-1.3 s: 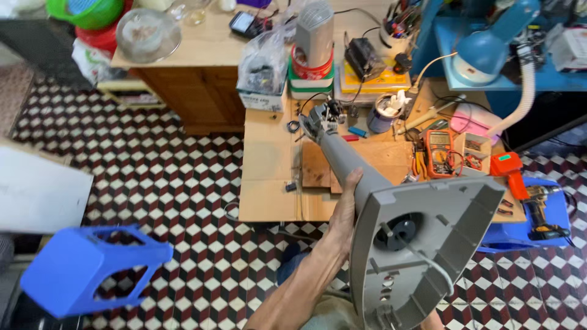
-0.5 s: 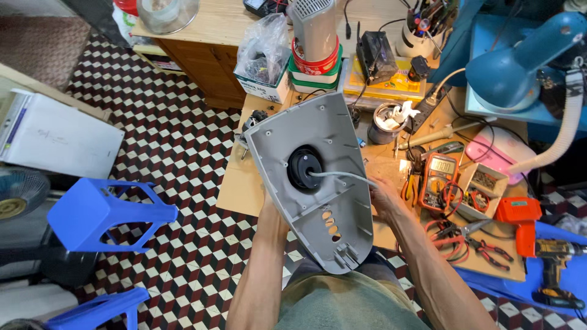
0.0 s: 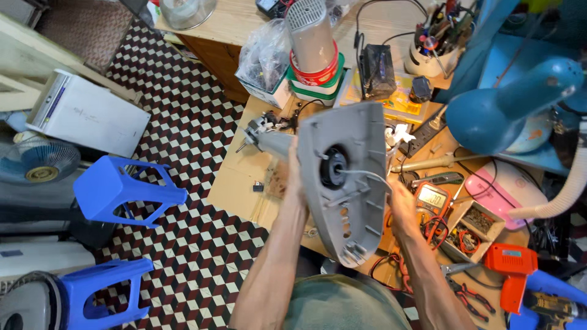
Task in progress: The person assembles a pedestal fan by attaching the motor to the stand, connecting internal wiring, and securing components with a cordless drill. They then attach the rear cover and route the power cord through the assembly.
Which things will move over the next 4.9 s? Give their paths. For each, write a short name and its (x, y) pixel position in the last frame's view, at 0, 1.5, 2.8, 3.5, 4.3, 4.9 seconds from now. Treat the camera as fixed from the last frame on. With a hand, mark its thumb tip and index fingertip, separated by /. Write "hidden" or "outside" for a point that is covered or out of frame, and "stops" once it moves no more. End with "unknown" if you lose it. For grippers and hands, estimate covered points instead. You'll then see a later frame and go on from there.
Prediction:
grey pedestal fan stand with base and motor: (316, 165) (298, 172) (306, 158) (281, 157) (289, 163) (325, 164)
left hand: (293, 141)/(320, 137) (208, 106)/(213, 107) (153, 74)/(152, 62) (97, 151)/(158, 117) (150, 114)/(174, 110) (216, 131)/(228, 128)
right hand: (389, 179)/(379, 181) (385, 185)/(385, 180) (385, 167)/(366, 156) (371, 193)/(369, 181) (395, 181)/(383, 173) (369, 185)/(385, 178)

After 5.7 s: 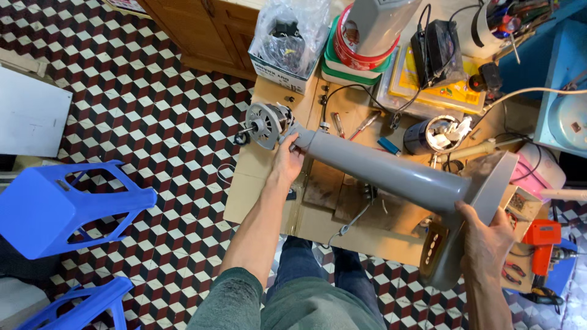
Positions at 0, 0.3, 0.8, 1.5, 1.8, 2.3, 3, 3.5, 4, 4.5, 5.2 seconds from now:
small metal screw: hidden hidden hidden hidden (309, 176) (336, 211) (361, 199) (417, 208) (484, 218) (563, 230) hidden
left hand: (296, 136)/(296, 131) (289, 162)/(291, 160) (301, 180)/(303, 165) (300, 173)/(299, 168) (306, 181)/(307, 177) (307, 192)/(307, 189) (304, 168)/(302, 165) (434, 231)/(433, 203) (499, 243)/(485, 225) outside (508, 252)/(497, 246)
right hand: (462, 205)/(470, 200) (466, 186)/(476, 184) (458, 189)/(468, 190) (471, 191)/(482, 188) (453, 223)/(452, 218) (349, 201)/(334, 200) (378, 196)/(362, 187) (437, 223)/(419, 214) (551, 244)/(538, 231) (559, 216)/(538, 206) (484, 227)/(468, 221)

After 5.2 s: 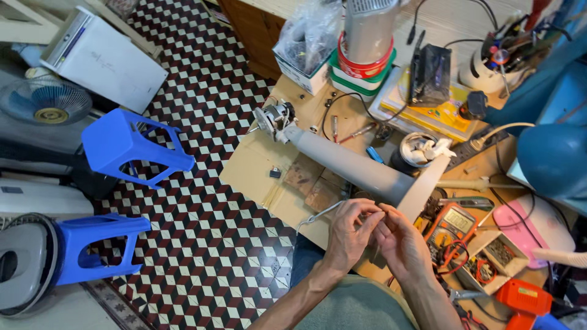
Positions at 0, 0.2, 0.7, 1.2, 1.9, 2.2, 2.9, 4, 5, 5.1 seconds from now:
grey pedestal fan stand with base and motor: (353, 167) (353, 167) (353, 167) (353, 167) (353, 167) (353, 167) (353, 167) (348, 162) (360, 189) (360, 189)
push-button switch assembly with wires: (347, 191) (347, 191) (347, 191) (347, 191) (347, 191) (347, 191) (346, 182) hidden (405, 289) (404, 286)
left hand: (378, 215)/(374, 210) (314, 188)/(314, 188) (308, 120)/(305, 118) (304, 106)/(308, 105) (395, 218)/(386, 202) (423, 231)/(393, 201) (355, 186)/(343, 180) (391, 266)/(384, 262) (414, 290)/(410, 283) (409, 284)/(408, 283)
right hand: (394, 213)/(384, 205) (356, 208)/(347, 204) (340, 192)/(331, 197) (347, 191)/(343, 188) (456, 243)/(447, 239) (483, 267)/(473, 260) (420, 233)/(408, 229) (392, 209)/(387, 221) (431, 306)/(416, 305) (428, 305)/(411, 306)

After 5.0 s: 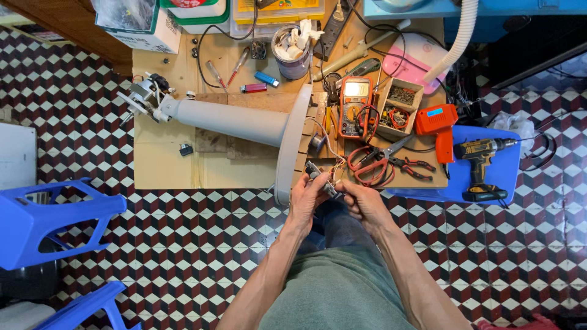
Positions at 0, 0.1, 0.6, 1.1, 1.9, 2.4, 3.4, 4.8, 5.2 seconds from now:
grey pedestal fan stand with base and motor: (237, 122) (237, 122) (237, 122) (237, 122) (233, 109) (219, 107) (214, 110) (232, 119) (225, 118)
push-button switch assembly with wires: (323, 182) (321, 179) (324, 173) (324, 171) (298, 152) (317, 145) (261, 163) (262, 167) (259, 168)
left hand: (323, 176)/(323, 174) (320, 174)/(323, 175) (321, 173)/(326, 177) (306, 187)/(288, 179) (267, 154)/(256, 161) (241, 139)/(236, 150) (237, 147)/(233, 151) (250, 162)/(239, 143) (246, 172)/(235, 150)
right hand: (348, 181)/(339, 188) (345, 181)/(335, 191) (337, 183)/(331, 199) (338, 176)/(337, 181) (309, 152)/(314, 156) (342, 143)/(337, 154) (276, 145)/(289, 151) (272, 153)/(276, 160) (263, 167)/(272, 181)

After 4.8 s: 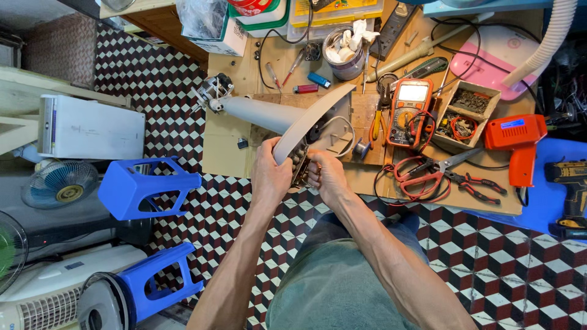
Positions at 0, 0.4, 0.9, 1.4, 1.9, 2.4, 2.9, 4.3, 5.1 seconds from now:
grey pedestal fan stand with base and motor: (280, 119) (274, 117) (271, 115) (270, 110) (267, 109) stops
push-button switch assembly with wires: (300, 165) (297, 166) (294, 166) (291, 165) (294, 165) (290, 166) (296, 164) (275, 162) (272, 163)
left hand: (286, 158)/(279, 140) (281, 167)/(274, 146) (278, 176)/(268, 151) (278, 184)/(263, 156) (280, 189)/(266, 160) (283, 191)/(268, 159) (289, 192)/(274, 161) (260, 168)/(253, 150) (251, 162)/(252, 152)
right hand: (311, 153)/(314, 159) (301, 165)/(307, 179) (298, 166)/(307, 179) (294, 167)/(295, 164) (293, 163)/(306, 172) (287, 164)/(304, 178) (289, 165)/(304, 183) (278, 151)/(289, 173) (274, 154)/(282, 178)

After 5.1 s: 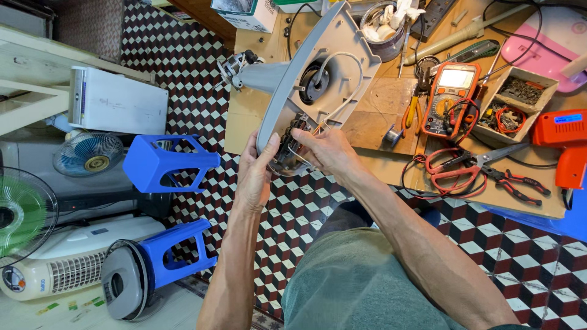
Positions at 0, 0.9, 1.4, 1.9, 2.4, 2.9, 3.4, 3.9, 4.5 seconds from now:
grey pedestal fan stand with base and motor: (289, 82) (244, 78) (191, 64) (163, 64) (177, 82) (169, 95) (175, 109) (189, 116) (183, 90)
push-button switch assembly with wires: (293, 140) (288, 135) (239, 121) (207, 112) (226, 128) (208, 137) (212, 148) (226, 155) (224, 132)
left hand: (273, 138)/(273, 127) (267, 153)/(258, 131) (216, 145)/(210, 126) (201, 147)/(193, 130) (225, 166)/(215, 148) (197, 140)/(150, 151) (203, 149)/(170, 162) (215, 157)/(209, 157) (207, 133)/(200, 138)
right hand: (296, 131)/(302, 156) (287, 130)/(303, 147) (228, 118)/(269, 118) (241, 60)/(255, 69) (221, 104)/(234, 102) (216, 120)/(231, 112) (219, 132)/(232, 123) (232, 138)/(248, 130) (228, 111)/(249, 102)

